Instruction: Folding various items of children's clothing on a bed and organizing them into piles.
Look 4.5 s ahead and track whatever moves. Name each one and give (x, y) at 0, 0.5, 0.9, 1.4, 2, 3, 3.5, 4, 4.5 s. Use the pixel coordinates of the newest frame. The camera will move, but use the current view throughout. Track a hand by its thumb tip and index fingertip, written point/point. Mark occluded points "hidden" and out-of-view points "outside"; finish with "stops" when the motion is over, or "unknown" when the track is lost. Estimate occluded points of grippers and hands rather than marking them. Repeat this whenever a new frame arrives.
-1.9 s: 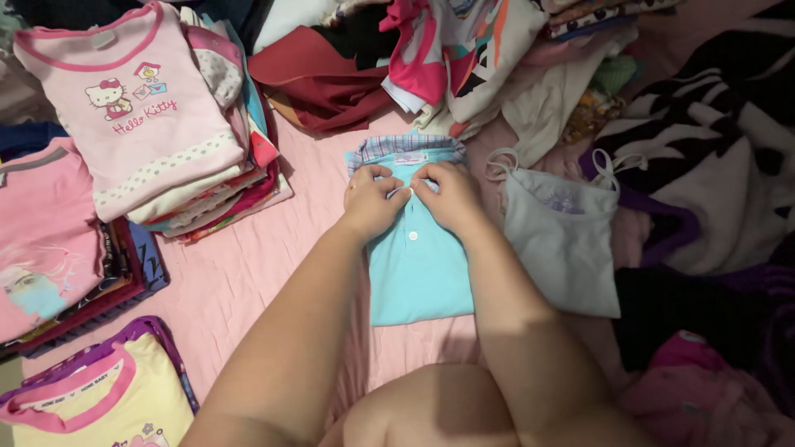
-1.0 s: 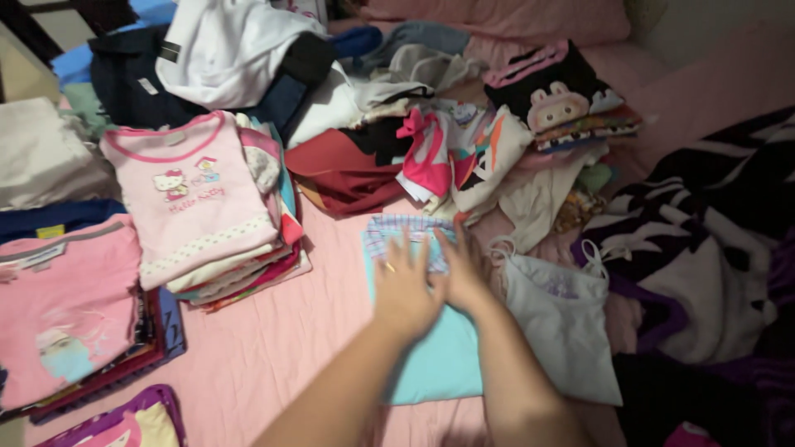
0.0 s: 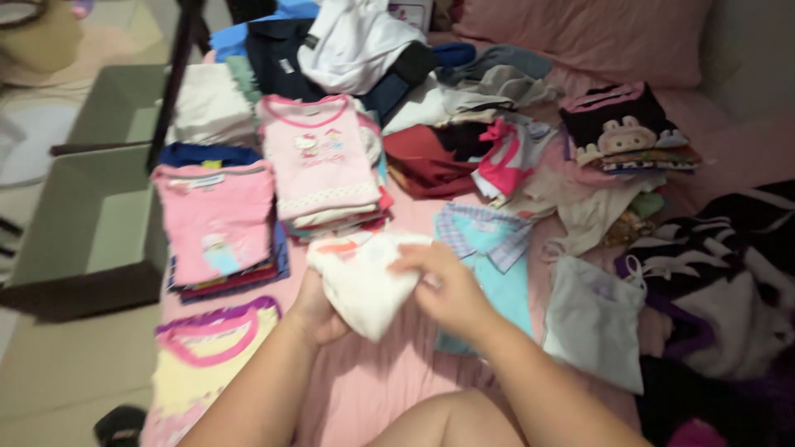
cream T-shirt with colorful geometric letter print: (370, 276) (335, 290) (318, 301) (276, 341) (241, 352) (245, 362) (235, 369) (213, 378) (206, 351)
left hand: (346, 243)/(385, 238) (330, 308)/(325, 270) (217, 323)/(240, 291) (277, 340)/(285, 312) (176, 337)/(218, 338) (217, 352)/(194, 324) (211, 410)/(175, 371) (294, 363)/(284, 316) (377, 342)/(355, 281)
right hand: (420, 284)/(403, 261) (327, 272)/(312, 276) (378, 280)/(357, 283) (342, 276)/(320, 266) (285, 315)/(294, 301) (291, 347)/(274, 303) (292, 383)/(270, 349) (338, 290)/(344, 254) (476, 194)/(506, 162)

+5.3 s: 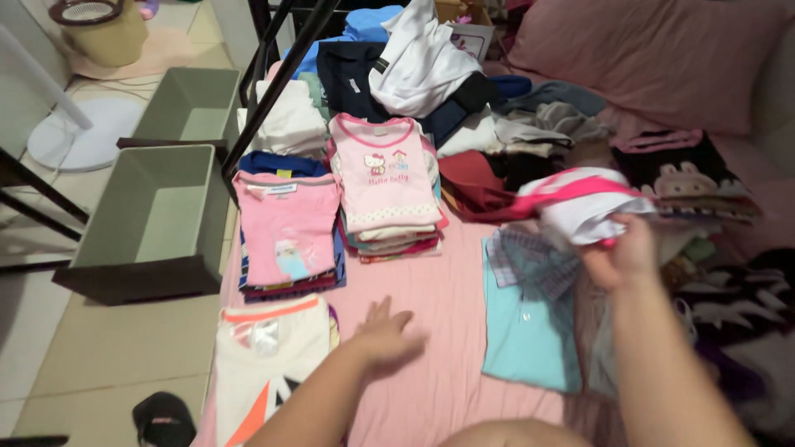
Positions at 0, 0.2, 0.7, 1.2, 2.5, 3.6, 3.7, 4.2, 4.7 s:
white rainbow T-shirt with pink sleeves: (581, 205) (460, 316) outside outside (354, 391) (356, 382) (353, 381) (348, 402) (349, 401)
left hand: (424, 359)/(406, 307) (386, 283)/(428, 284) (391, 402)/(410, 355) (382, 416)/(408, 393) outside (210, 410)/(201, 389) (211, 394)/(192, 371) (224, 444)/(196, 409) outside
right hand: (617, 213)/(601, 190) (507, 296)/(481, 288) (429, 358)/(413, 290) (409, 379)/(373, 354) (496, 373)/(494, 358) (508, 348)/(505, 327) (509, 347)/(503, 338) (481, 366)/(483, 344) (276, 411)/(267, 386)

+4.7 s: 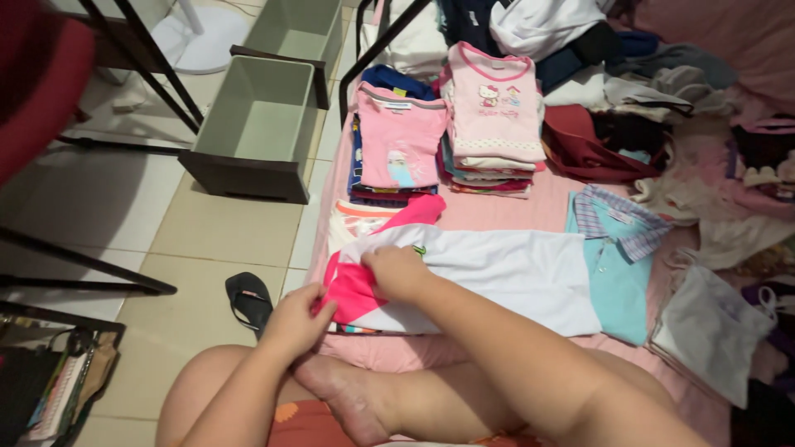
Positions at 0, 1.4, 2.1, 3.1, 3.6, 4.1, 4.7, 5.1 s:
white rainbow T-shirt with pink sleeves: (457, 276) (465, 283) (459, 271) (438, 297) (437, 287) (443, 288) (454, 271) (423, 268)
left hand: (335, 306)/(322, 302) (406, 234)/(392, 218) (385, 190)/(379, 182) (333, 261)/(315, 260) (316, 222)/(300, 220) (370, 291)/(366, 270) (358, 242)/(348, 243) (339, 215)/(336, 212)
right hand: (376, 286)/(370, 266) (560, 251)/(574, 243) (571, 250)/(564, 249) (570, 275)/(557, 272) (567, 279)/(552, 266) (553, 289)/(573, 290) (584, 236)/(574, 237) (502, 217)/(495, 214)

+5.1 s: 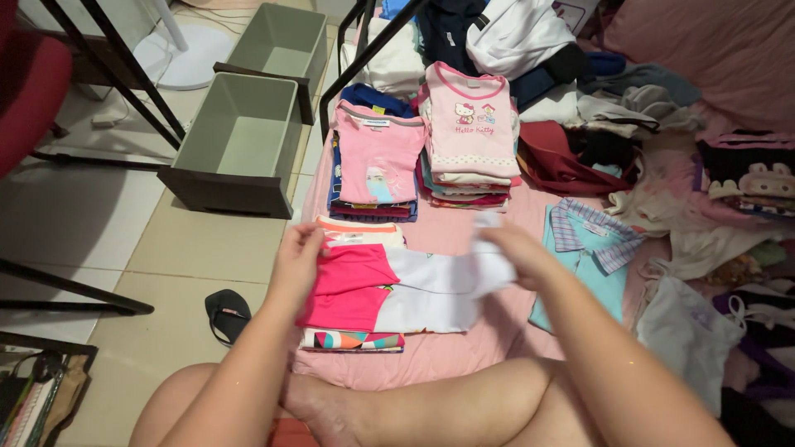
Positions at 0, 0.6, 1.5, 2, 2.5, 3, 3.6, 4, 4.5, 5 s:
white rainbow T-shirt with pink sleeves: (404, 286) (369, 284) (390, 164) (386, 155) (378, 147) stops
black bunny T-shirt with pink collar: (754, 165) (754, 165) (754, 165) (754, 165) (754, 165) (773, 169) outside outside (470, 266) (469, 257)
bundle of folded clothes with red floral shirt: (764, 206) (764, 206) (764, 206) (764, 206) (764, 206) (776, 205) (766, 168) (771, 100) (507, 326) (492, 330)
cream top with black lettering: (708, 242) (708, 242) (708, 242) (708, 242) (708, 242) (708, 242) (708, 237) (704, 207) (548, 260) (548, 260)
left hand: (320, 233)/(317, 230) (313, 281)/(307, 266) (355, 123)/(386, 117) (370, 125)/(376, 128) (409, 182)/(397, 145) (419, 220)/(408, 181) (421, 228)/(412, 200) (500, 239)/(512, 242) (423, 271)/(436, 282) (424, 274)/(417, 262)
right hand: (481, 234)/(475, 232) (420, 275)/(437, 269) (403, 234)/(388, 220) (375, 214)/(368, 199) (533, 159)/(540, 147) (734, 233)/(776, 188) outside outside (474, 334)/(457, 301) (459, 310)/(451, 269)

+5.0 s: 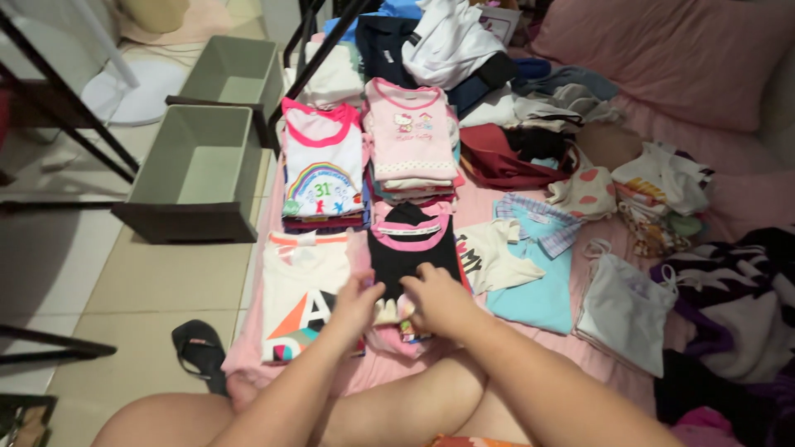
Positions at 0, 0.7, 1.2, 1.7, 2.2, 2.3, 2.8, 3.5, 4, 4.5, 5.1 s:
black bunny T-shirt with pink collar: (412, 263) (344, 293) (299, 298) (295, 306) (296, 311) (298, 311) (295, 308) (298, 300) (275, 299) stops
pink T-shirt with dots and white trefoil logo: hidden (408, 259) (408, 259) (408, 259) (408, 259) (408, 259) (408, 259) (401, 253) (407, 244) (344, 302) (293, 295)
left hand: (381, 286)/(375, 275) (330, 280)/(347, 283) (286, 313)/(297, 321) (292, 321)/(271, 311) (297, 304)/(274, 293) (298, 306)/(286, 292) (309, 316)/(310, 296) (286, 291)/(265, 277) (276, 279)/(252, 267) (346, 256)/(359, 263) (292, 279)/(296, 267)
right hand: (414, 317)/(402, 277) (422, 262)/(429, 253) (350, 308)/(364, 263) (350, 315)/(366, 275) (350, 304)/(357, 277) (349, 304)/(364, 266) (351, 290)/(349, 267) (402, 316)/(390, 266) (418, 264)/(399, 258) (387, 309)/(356, 306) (347, 316)/(344, 316)

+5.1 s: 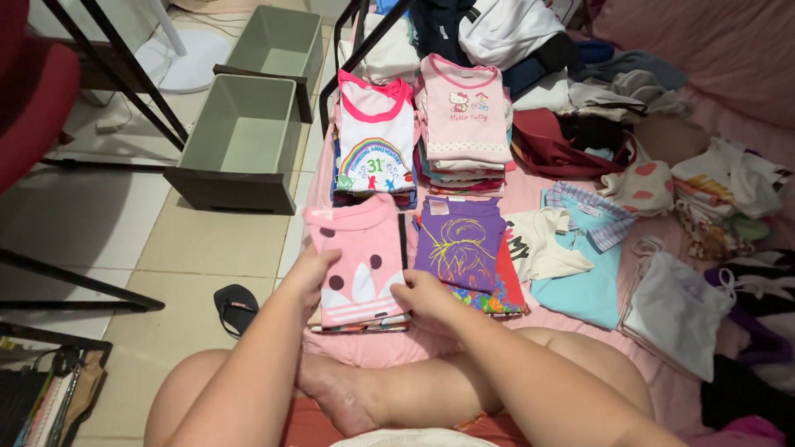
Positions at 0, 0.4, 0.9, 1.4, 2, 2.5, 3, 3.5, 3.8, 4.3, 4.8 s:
pink T-shirt with dots and white trefoil logo: (359, 261) (360, 262) (369, 246) stops
purple T-shirt with yellow line drawing: (458, 246) (458, 246) (471, 218) (461, 245) (445, 250) (444, 240) (438, 226) (442, 245) (451, 289) (382, 256) (347, 250)
left hand: (339, 250)/(341, 238) (345, 245)/(348, 232) (406, 249)/(413, 243) (420, 253)/(432, 239) (399, 238)/(415, 229) (364, 226)/(384, 217) (296, 212)/(318, 200) (406, 246)/(411, 224) (408, 275)/(393, 228) (361, 272)/(355, 256) (315, 274)/(301, 267)
right hand: (390, 291)/(386, 291) (408, 288)/(409, 277) (490, 214)/(485, 204) (511, 207)/(502, 194) (461, 239)/(444, 224) (496, 214)/(473, 216) (553, 200)/(528, 194) (421, 266)/(431, 215) (468, 261)/(436, 252) (403, 275)/(416, 229) (370, 293)/(365, 271)

